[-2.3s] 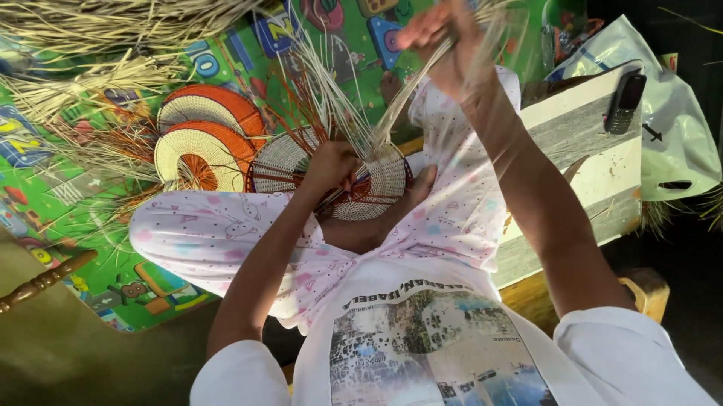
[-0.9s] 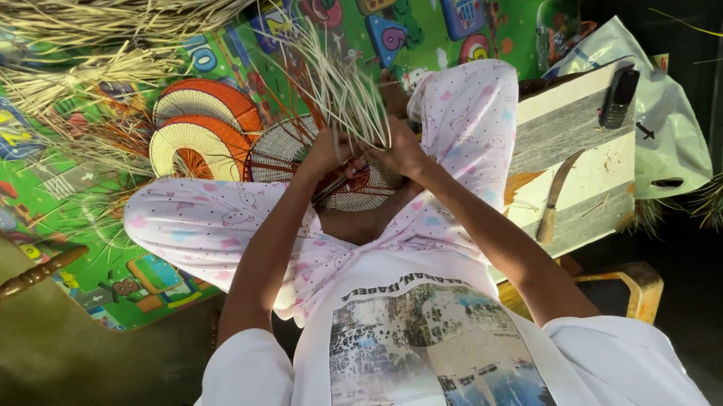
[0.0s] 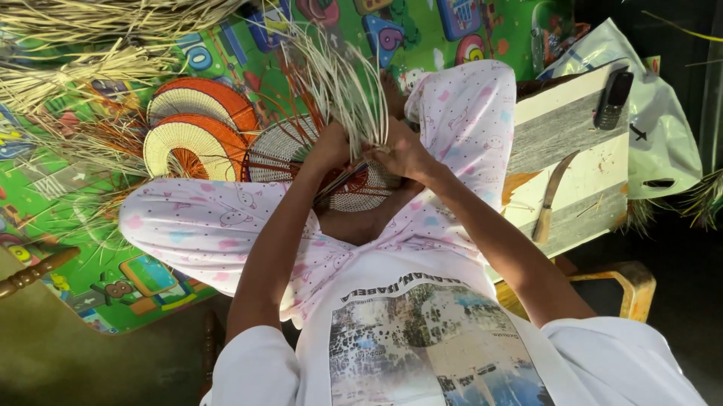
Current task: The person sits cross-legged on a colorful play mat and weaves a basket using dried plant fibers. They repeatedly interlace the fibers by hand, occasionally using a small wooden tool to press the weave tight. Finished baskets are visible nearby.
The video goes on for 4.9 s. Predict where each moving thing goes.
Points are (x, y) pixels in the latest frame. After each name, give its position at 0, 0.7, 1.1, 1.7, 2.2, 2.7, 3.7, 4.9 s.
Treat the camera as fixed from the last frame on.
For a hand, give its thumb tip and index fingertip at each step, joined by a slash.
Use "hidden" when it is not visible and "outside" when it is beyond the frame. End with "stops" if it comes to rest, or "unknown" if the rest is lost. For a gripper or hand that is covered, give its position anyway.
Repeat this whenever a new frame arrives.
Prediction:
left hand: (369, 152)/(361, 139) (366, 142)/(351, 145) (361, 146)/(356, 152) (365, 152)/(356, 148) (356, 150)/(351, 152) (364, 148)/(359, 146) (364, 146)/(359, 148) (358, 139)/(356, 145)
right hand: (365, 145)/(361, 129) (365, 130)/(375, 113) (370, 139)/(373, 130) (369, 134)/(374, 130) (371, 124)/(371, 109) (375, 135)/(377, 120) (361, 110)/(370, 109) (376, 115)/(380, 115)

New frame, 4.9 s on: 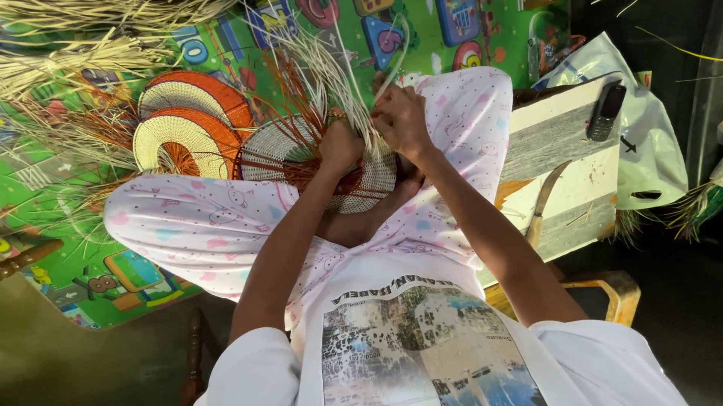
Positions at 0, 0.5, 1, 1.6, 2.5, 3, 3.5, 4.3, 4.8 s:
left hand: (353, 141)/(351, 147) (358, 148)/(355, 155) (358, 143)/(356, 150) (355, 140)/(355, 148) (253, 16)/(250, 40) (373, 181)/(377, 125) (377, 161)/(375, 144) (374, 122)/(366, 119) (385, 119)/(382, 119)
right hand: (372, 118)/(377, 118) (371, 132)/(379, 135) (386, 150)/(384, 147) (374, 125)/(374, 123) (473, 218)/(432, 184) (610, 266)/(620, 286) (392, 139)/(386, 121) (377, 123)/(380, 119) (424, 112)/(404, 102)

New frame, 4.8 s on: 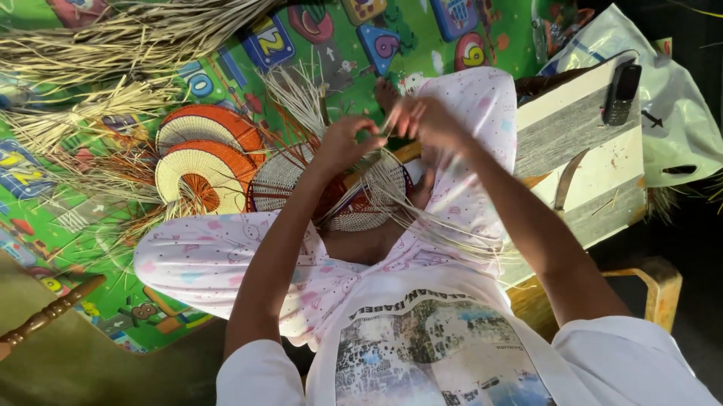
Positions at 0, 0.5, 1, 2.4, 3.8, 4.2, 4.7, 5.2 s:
unfinished round woven piece with long pale fibers: (371, 189) (369, 192) (370, 193) (372, 192) (363, 202) (361, 205) (365, 205) (369, 210)
left hand: (381, 137)/(379, 136) (377, 145)/(365, 149) (379, 133)/(376, 138) (378, 143)/(376, 142) (332, 227)/(334, 233) (331, 231)/(331, 233) (333, 240)/(329, 237) (171, 252)/(173, 249)
right hand: (418, 128)/(398, 119) (369, 163)/(369, 145) (433, 112)/(434, 109) (439, 56)/(424, 71) (363, 164)/(373, 157) (360, 173)/(391, 164) (343, 248)/(336, 239) (355, 240)/(330, 231)

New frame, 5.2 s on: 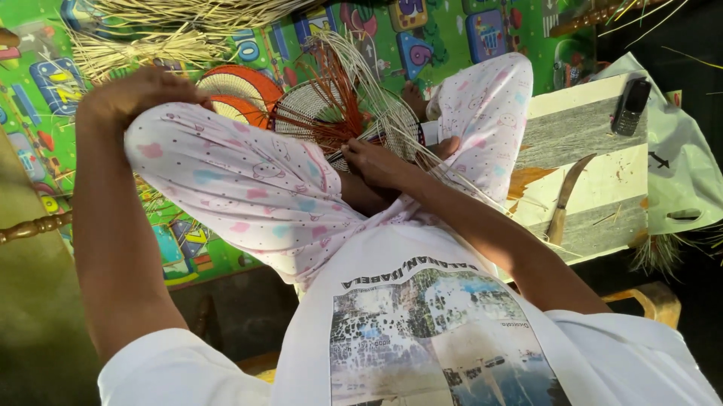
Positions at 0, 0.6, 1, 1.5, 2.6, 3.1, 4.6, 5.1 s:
unfinished round woven piece with long pale fibers: (382, 135) (370, 120) (365, 123) (366, 114) (372, 132) (369, 126) stops
left hand: (197, 101)/(198, 107) (259, 216)/(253, 227) (358, 91)/(353, 99) (366, 97)/(365, 103) (370, 103)/(371, 103) (372, 98)/(372, 103) (372, 90)/(365, 105) (372, 101)/(365, 113)
right hand: (363, 164)/(341, 147) (355, 138)/(360, 135) (377, 122)/(384, 115) (356, 73)/(358, 77) (385, 129)/(394, 128) (379, 97)/(400, 102) (369, 77)/(386, 82) (386, 114)/(403, 121)

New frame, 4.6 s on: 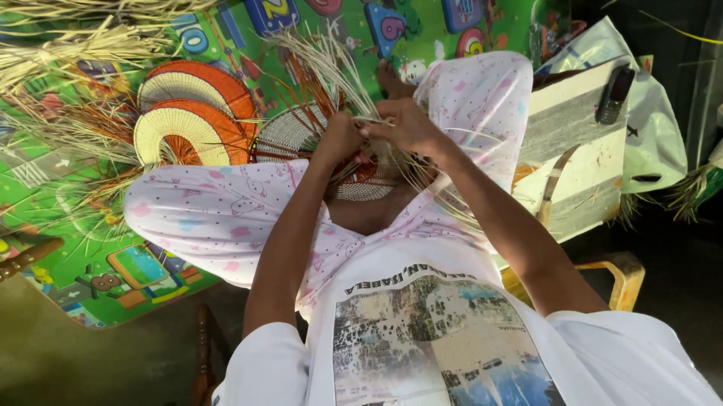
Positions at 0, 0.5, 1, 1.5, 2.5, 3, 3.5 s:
left hand: (367, 129)/(360, 145) (370, 144)/(364, 158) (377, 134)/(374, 144) (375, 141)/(376, 141) (375, 137)/(370, 151) (373, 132)/(365, 138) (375, 135)/(370, 145)
right hand: (367, 126)/(386, 130) (382, 148)/(402, 156) (374, 116)/(374, 102) (376, 115)/(378, 76) (379, 119)/(383, 133) (375, 121)/(380, 115) (390, 143)/(400, 149)

